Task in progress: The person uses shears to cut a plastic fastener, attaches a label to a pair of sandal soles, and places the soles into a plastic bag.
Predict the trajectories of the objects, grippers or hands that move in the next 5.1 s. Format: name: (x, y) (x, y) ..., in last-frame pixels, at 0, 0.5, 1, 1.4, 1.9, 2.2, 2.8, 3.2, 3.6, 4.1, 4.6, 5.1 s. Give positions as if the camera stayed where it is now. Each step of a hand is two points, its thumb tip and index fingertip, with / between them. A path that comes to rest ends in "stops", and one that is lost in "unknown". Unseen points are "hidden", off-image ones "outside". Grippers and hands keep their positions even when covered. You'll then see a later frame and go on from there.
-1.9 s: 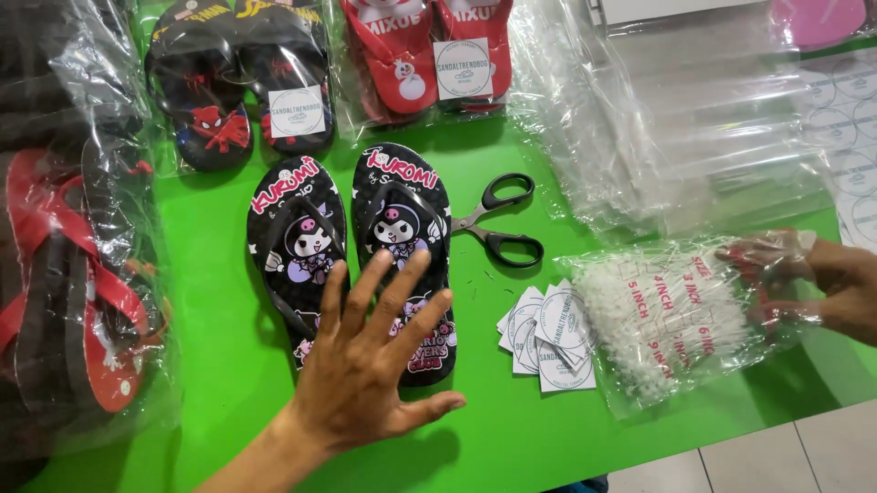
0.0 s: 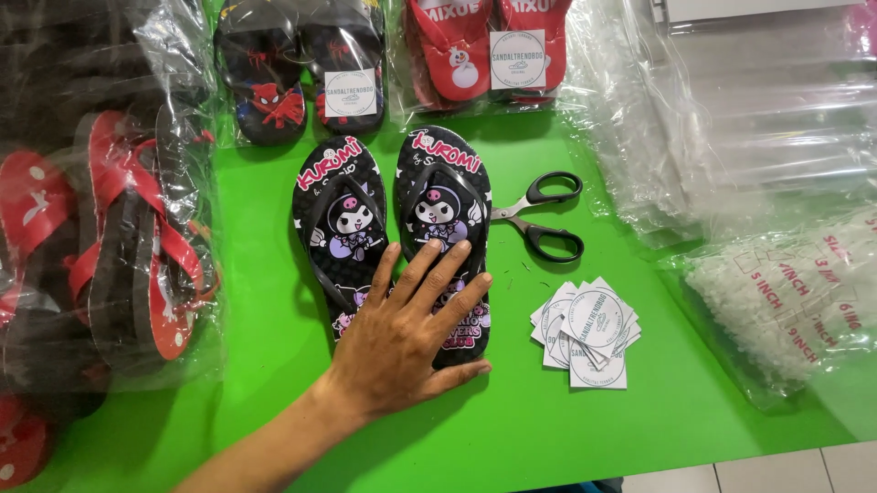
black-handled scissors: (532, 216) (532, 216) (532, 216) (532, 216) (532, 216) (532, 216) (532, 216) (532, 216) (532, 216) (533, 215) (545, 220) (572, 203)
thin white plastic loop fastener: hidden hidden hidden (546, 212) (495, 259) (484, 232) (474, 236) (476, 251) (458, 294) (408, 298) (408, 249) (422, 254)
left hand: (492, 369)/(488, 278) (496, 379)/(490, 276) (503, 342)/(484, 260) (457, 266)/(454, 231) (419, 279)/(411, 261) (382, 265)/(397, 236) (420, 270)/(422, 253) (424, 278)/(426, 264) (408, 266)/(418, 262) (408, 265)/(419, 272) (407, 261)/(417, 273) (415, 267)/(436, 285)

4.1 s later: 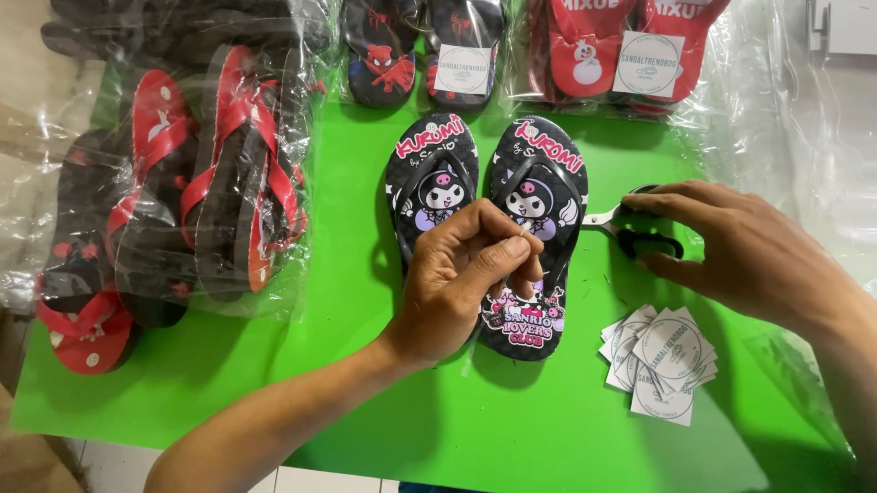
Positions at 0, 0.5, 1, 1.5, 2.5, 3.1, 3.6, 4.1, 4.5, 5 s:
black-handled scissors: (623, 226) (632, 233) (678, 220) (608, 281) (601, 293) (599, 294) (598, 292) (672, 272) (645, 268) (649, 304)
thin white plastic loop fastener: (513, 279) (524, 231) (540, 239) (536, 258) (541, 266) (551, 268) (554, 269) (558, 270) (576, 292) (583, 293)
left hand: (521, 247)/(528, 256) (520, 243)/(527, 256) (532, 250)/(545, 273) (530, 267)/(521, 290) (545, 288)/(541, 292) (556, 291)/(563, 267) (556, 291)/(554, 276) (547, 279)/(540, 294) (567, 299)/(556, 302) (578, 297)/(576, 288)
right hand: (648, 269)/(628, 200) (659, 264)/(634, 210) (686, 274)/(690, 196) (588, 306)/(606, 257) (577, 310)/(597, 269) (582, 299)/(601, 266) (588, 298)/(602, 271) (609, 306)/(623, 246) (602, 310)/(594, 259) (587, 301)/(605, 269)

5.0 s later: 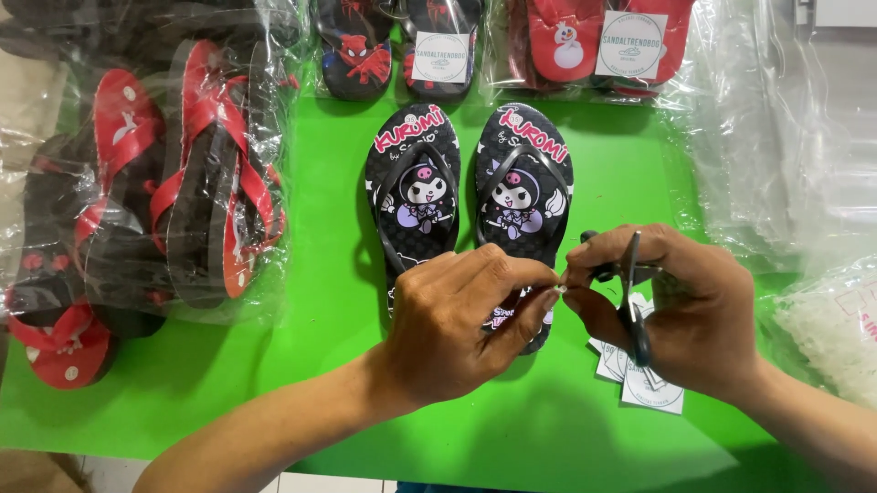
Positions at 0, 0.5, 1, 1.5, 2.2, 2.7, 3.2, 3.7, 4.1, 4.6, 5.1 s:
black-handled scissors: (630, 294) (609, 290) (611, 298) (624, 289) (630, 281) (615, 293) (615, 299) (613, 304) (617, 314) (617, 313) (653, 293)
thin white plastic loop fastener: (560, 288) (544, 280) (546, 277) (547, 274) (562, 290) (554, 279) (557, 285) stops
left hand: (554, 293)/(551, 283) (539, 285)/(534, 282) (538, 278)/(537, 271) (538, 274)/(535, 271) (556, 287)/(546, 265) (547, 286)/(546, 275) (549, 288)/(551, 287) (545, 291)/(547, 290) (547, 301)/(550, 296) (546, 298)/(549, 293) (552, 291)/(545, 298)
right hand: (566, 295)/(583, 261) (577, 311)/(599, 267) (612, 307)/(609, 273) (592, 333)/(614, 280) (572, 301)/(579, 265) (566, 322)/(578, 264) (595, 314)/(599, 275) (590, 321)/(597, 283) (588, 324)/(610, 302) (586, 332)/(609, 305) (584, 313)/(603, 261)

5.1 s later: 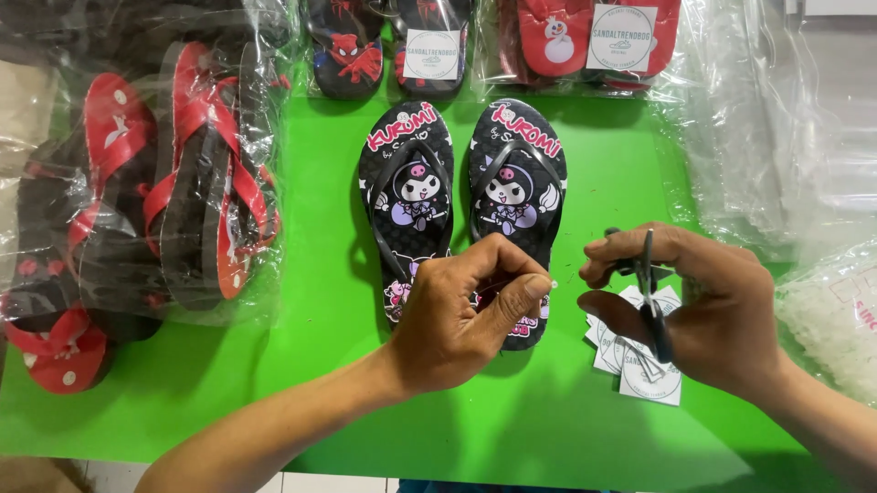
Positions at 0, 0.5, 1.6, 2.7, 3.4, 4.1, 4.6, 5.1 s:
black-handled scissors: (647, 286) (621, 274) (621, 278) (588, 303) (590, 291) (587, 296) (591, 299) (595, 304)
thin white plastic loop fastener: (552, 285) (552, 286) (547, 283) (544, 258) (634, 332) (600, 327) (612, 351) (591, 387)
left hand: (546, 286)/(539, 293) (543, 287)/(531, 302) (540, 280)/(532, 298) (541, 283)/(546, 280) (538, 280)/(540, 272) (538, 292)/(535, 281) (538, 291)/(540, 286) (536, 299)/(542, 300)
right hand: (579, 308)/(596, 256) (565, 299)/(568, 258) (568, 313)/(573, 262) (580, 270)/(561, 257) (584, 305)/(583, 268) (573, 305)/(589, 277) (564, 313)/(586, 287) (583, 311)/(606, 296)

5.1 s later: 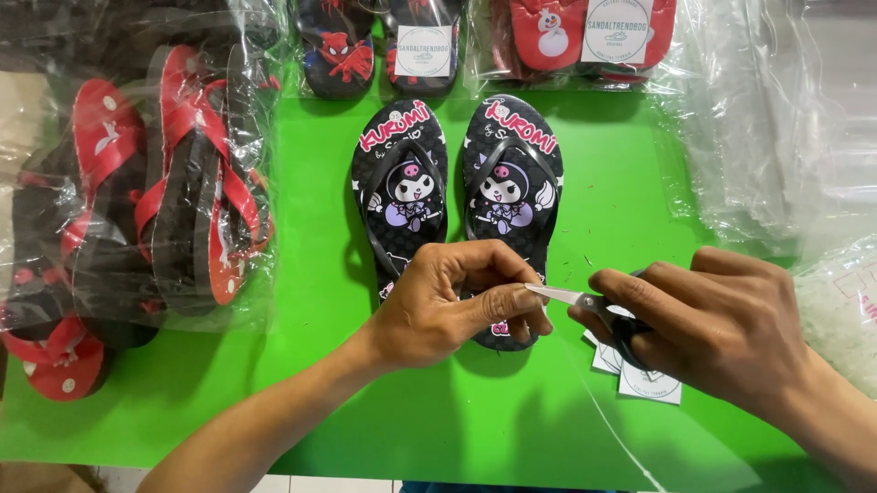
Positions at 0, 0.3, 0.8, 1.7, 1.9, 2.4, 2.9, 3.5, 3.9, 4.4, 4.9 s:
black-handled scissors: (593, 304) (594, 307) (594, 296) (590, 298) (590, 299) (586, 297) (595, 294) (593, 306) (592, 305) (658, 192) (646, 197)
thin white plastic loop fastener: (589, 390) (589, 392) (600, 314) (590, 315) (589, 315) (589, 322) (580, 390) (542, 392) (557, 391) (551, 256) (563, 259)
left hand: (532, 301)/(538, 301) (531, 299)/(538, 299) (531, 291)/(532, 278) (534, 291)/(534, 283) (535, 293)/(534, 281) (537, 289)/(536, 284) (528, 287)/(536, 289) (530, 297)/(540, 298) (526, 297)/(537, 298) (461, 222)/(465, 223) (454, 212)/(457, 213)
right hand: (581, 311)/(604, 295) (572, 325)/(599, 291) (568, 327)/(587, 286) (583, 300)/(598, 285) (570, 306)/(599, 291) (564, 312)/(595, 295) (580, 305)/(598, 280) (578, 322)/(596, 299) (592, 304)/(608, 295) (674, 244)/(689, 172) (670, 211)/(661, 176)

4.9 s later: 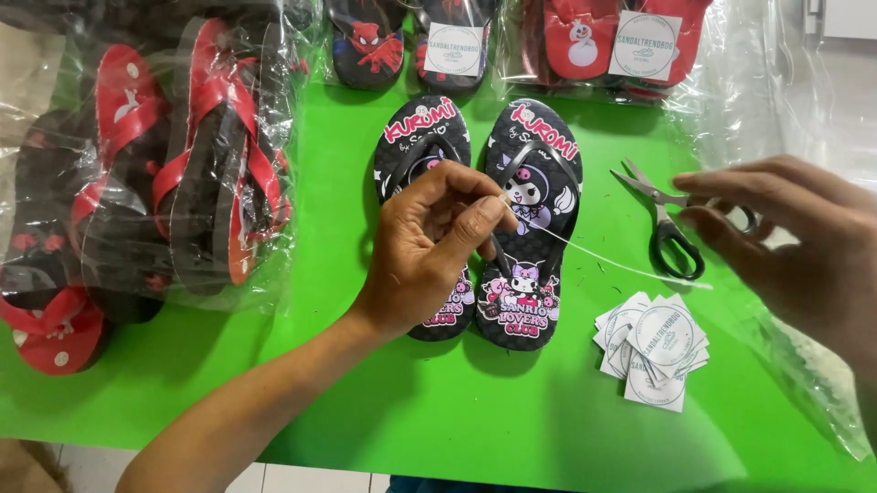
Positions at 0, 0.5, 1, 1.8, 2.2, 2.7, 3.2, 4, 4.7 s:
thin white plastic loop fastener: (603, 260) (582, 243) (593, 215) (506, 201) (489, 190) (503, 206) (509, 194) (508, 211) (509, 216)
black Kuromi flip-flop, left foot: (423, 216) (423, 216) (423, 216) (425, 219) (422, 216) (434, 214) (437, 214) stops
left hand: (496, 207)/(497, 208) (524, 234)/(529, 241) (450, 214)/(446, 210) (445, 210)/(443, 188) (440, 187)/(434, 192) (498, 199)/(486, 201) (506, 197)/(505, 194) (506, 208)/(502, 213) (502, 208)/(505, 214)
right hand: (692, 225)/(686, 189) (538, 273)/(536, 249) (638, 213)/(650, 225) (540, 196)/(565, 216) (533, 192)/(540, 194) (527, 230)/(525, 204) (524, 212)/(523, 197) (517, 214)/(516, 205) (517, 210)/(514, 212)

